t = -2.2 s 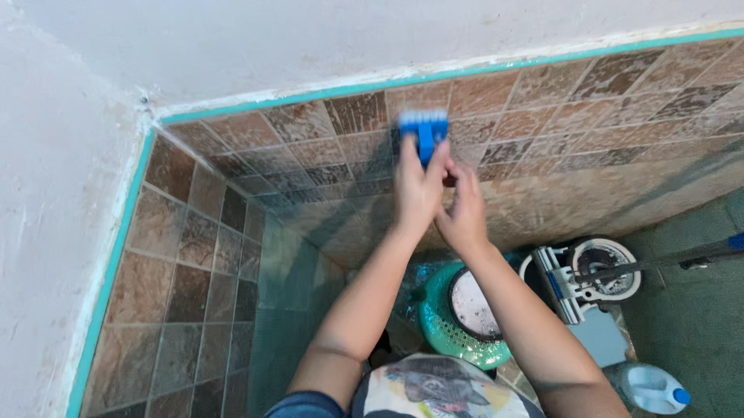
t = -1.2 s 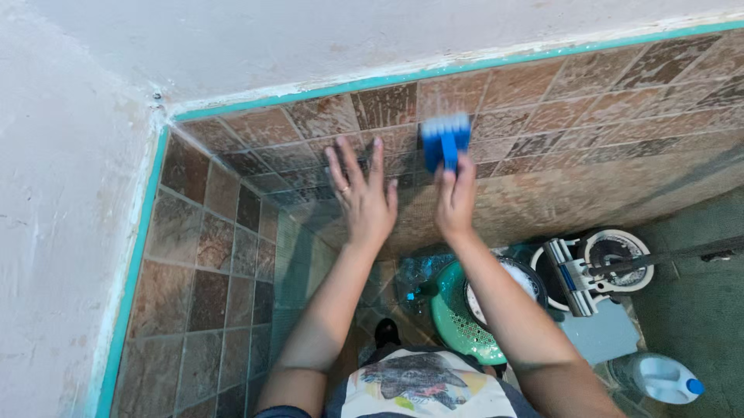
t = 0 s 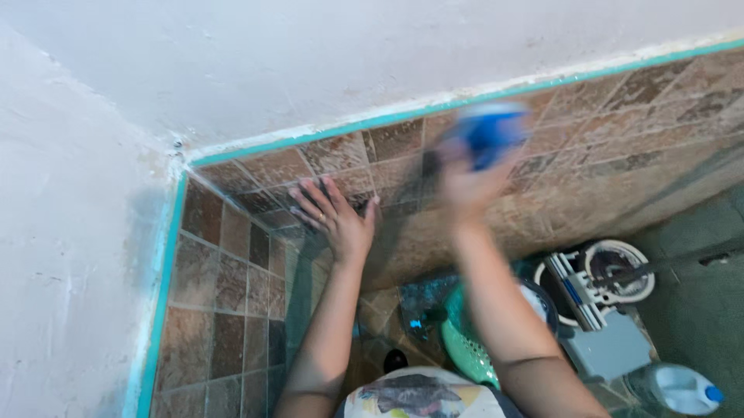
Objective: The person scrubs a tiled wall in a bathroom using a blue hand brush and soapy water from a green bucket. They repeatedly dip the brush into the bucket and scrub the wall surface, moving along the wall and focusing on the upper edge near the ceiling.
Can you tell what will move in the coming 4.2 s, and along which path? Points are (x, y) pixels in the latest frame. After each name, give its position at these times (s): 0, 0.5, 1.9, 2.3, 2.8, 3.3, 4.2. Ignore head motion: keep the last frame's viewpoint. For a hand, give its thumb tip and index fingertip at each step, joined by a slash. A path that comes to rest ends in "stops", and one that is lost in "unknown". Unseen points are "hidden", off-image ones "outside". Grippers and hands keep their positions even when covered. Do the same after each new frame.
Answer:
blue hand scrub brush: (491, 134) (596, 106) (514, 137) (436, 203) (435, 208) (390, 204) (334, 216)
left hand: (375, 199)/(324, 178) (385, 196)/(324, 178) (400, 185)/(328, 175) (381, 206)/(336, 186) (355, 250)/(319, 222) (339, 262)/(298, 240) (326, 250)/(276, 232)
right hand: (460, 142)/(496, 121) (544, 102)/(612, 84) (486, 149)/(514, 136) (436, 208)/(416, 202) (436, 216)/(410, 213) (398, 220)/(370, 213) (339, 228)/(306, 219)

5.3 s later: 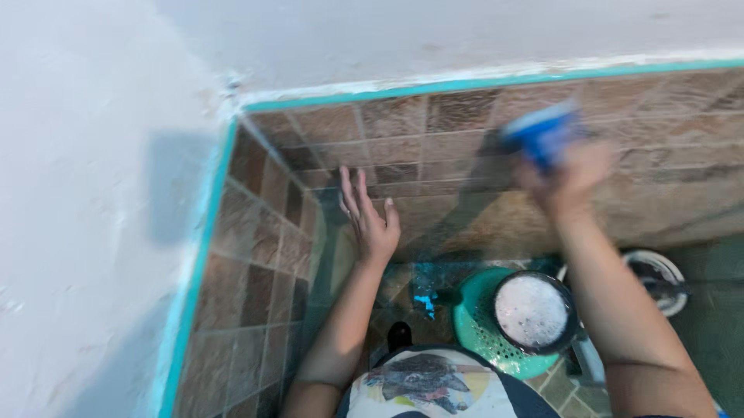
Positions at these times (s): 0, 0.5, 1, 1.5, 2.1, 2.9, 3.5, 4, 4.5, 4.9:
blue hand scrub brush: (543, 134) (607, 112) (597, 119) (645, 110) (690, 119) outside outside outside (695, 171) (533, 205)
left hand: (389, 200)/(359, 171) (449, 164)/(402, 136) (560, 165)/(526, 118) (586, 147)/(524, 114) (613, 145)/(538, 119) (624, 147)/(541, 123) (624, 149)/(563, 128) (632, 151)/(571, 132) (569, 193)/(572, 157) (508, 224)/(526, 195)
right hand: (524, 147)/(545, 134) (572, 135)/(625, 120) (581, 145)/(630, 127) (636, 127)/(686, 109) (670, 142)/(743, 118) outside outside outside (658, 181)/(717, 182) (523, 204)/(565, 206)

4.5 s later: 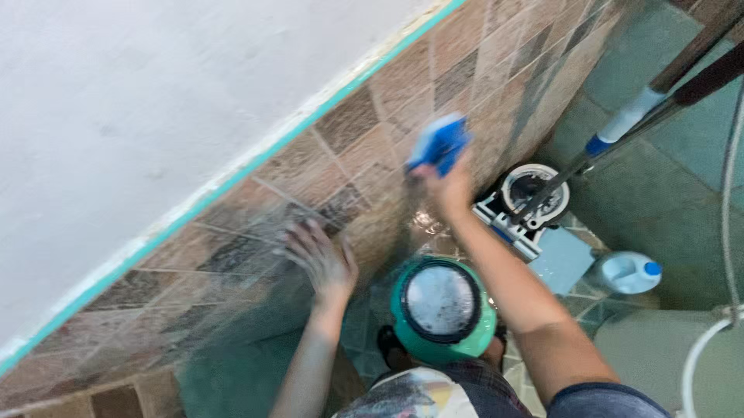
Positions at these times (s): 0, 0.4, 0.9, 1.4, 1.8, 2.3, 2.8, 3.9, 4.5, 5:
blue hand scrub brush: (439, 144) (354, 240) (364, 239) (402, 222) (423, 209) (449, 187) (470, 168) (435, 180) (393, 210) (371, 215)
left hand: (348, 233)/(308, 222) (332, 281)/(325, 251) (333, 280)/(331, 250) (351, 273)/(354, 245) (374, 253)/(375, 226) (407, 233)/(409, 206) (426, 217)/(427, 189) (403, 232)/(391, 209) (372, 250)/(367, 223) (364, 255)/(368, 227)
right hand: (419, 168)/(461, 141) (346, 245)/(378, 224) (363, 234)/(391, 226) (406, 211)/(421, 210) (426, 195)/(437, 194) (453, 174)/(461, 171) (474, 160)/(486, 159) (425, 183)/(456, 172) (416, 208)/(417, 200) (371, 215)/(393, 200)

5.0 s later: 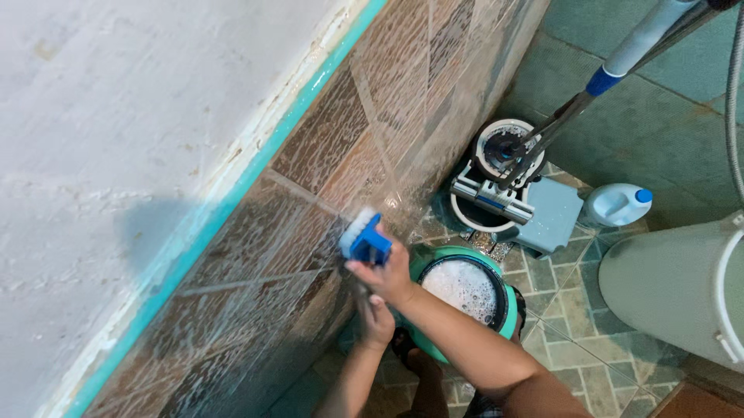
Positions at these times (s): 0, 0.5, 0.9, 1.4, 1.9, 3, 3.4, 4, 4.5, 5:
blue hand scrub brush: (365, 237) (379, 210) (476, 83) (399, 214) (419, 206) (451, 166) (468, 140) (430, 200) (456, 225) (442, 297)
left hand: (376, 297)/(366, 253) (378, 289)/(373, 248) (373, 300)/(358, 251) (372, 292)/(361, 258) (405, 257)/(395, 240) (428, 207)/(425, 199) (435, 200)/(432, 191) (420, 223)/(413, 216) (434, 254)/(428, 243) (416, 306)/(410, 297)
right hand: (365, 237)/(386, 210) (372, 223)/(403, 186) (451, 106)/(502, 83) (399, 214)/(416, 203) (418, 202)/(417, 202) (446, 165)/(449, 162) (468, 142)/(465, 141) (431, 194)/(426, 200) (451, 235)/(455, 233) (439, 305)/(442, 297)

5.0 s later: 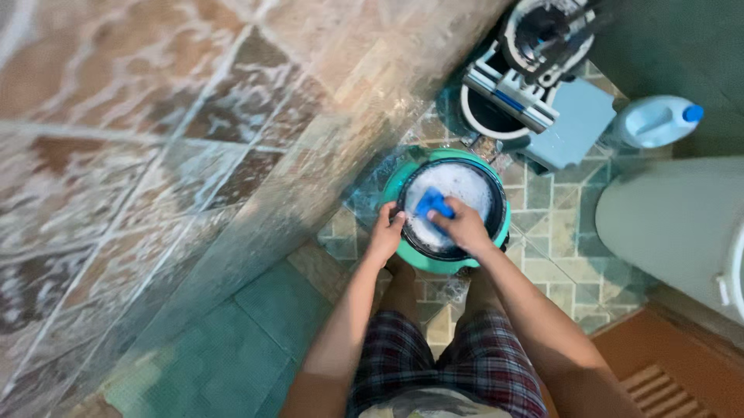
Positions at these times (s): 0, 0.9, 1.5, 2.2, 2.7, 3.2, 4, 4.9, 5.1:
blue hand scrub brush: (435, 206) (403, 102) (329, 154) (359, 28) (145, 312) outside (137, 352) (212, 307) (249, 294)
left hand: (402, 212)/(397, 202) (326, 214)/(332, 204) (325, 192)/(338, 181) (274, 232)/(279, 207) (206, 328)/(209, 290) (165, 403)/(177, 352) (143, 352)/(164, 315) (197, 329)/(206, 310) (222, 310)/(236, 298)
right hand: (429, 214)/(434, 206) (398, 105)/(405, 105) (341, 137)/(379, 116) (331, 93)/(361, 47) (176, 322)/(101, 368) outside (168, 413)/outside (329, 340)/(317, 331) (341, 322)/(332, 313)

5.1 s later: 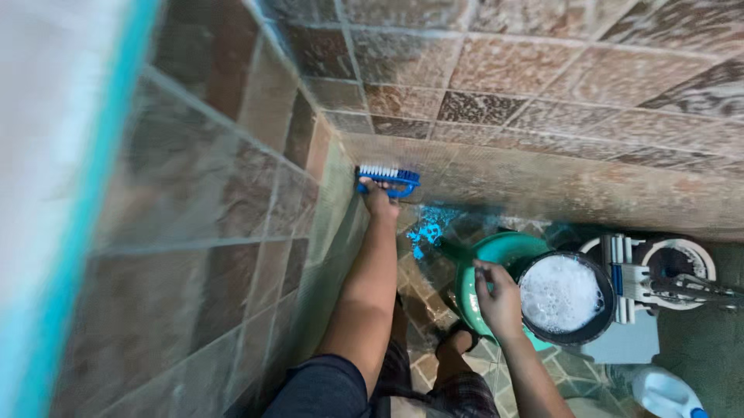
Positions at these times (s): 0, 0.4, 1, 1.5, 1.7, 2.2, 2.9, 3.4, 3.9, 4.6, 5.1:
blue hand scrub brush: (387, 181) (439, 189) (410, 184) (461, 158) (458, 150) (498, 138) (648, 165) (634, 179) outside outside outside
left hand: (360, 168)/(375, 172) (405, 183)/(417, 187) (389, 176)/(404, 173) (417, 156)/(434, 148) (418, 153)/(430, 144) (451, 141)/(473, 142) (397, 136)/(379, 121) (390, 141)/(368, 123) (463, 128)/(376, 106) (596, 134)/(514, 55) outside
right hand: (478, 272)/(477, 260) (484, 266)/(485, 256) (496, 264)/(497, 254) (516, 272)/(517, 259) (528, 282)/(529, 267) (561, 270)/(576, 248) (646, 179)/(640, 170) (607, 181)/(610, 170) outside outside outside

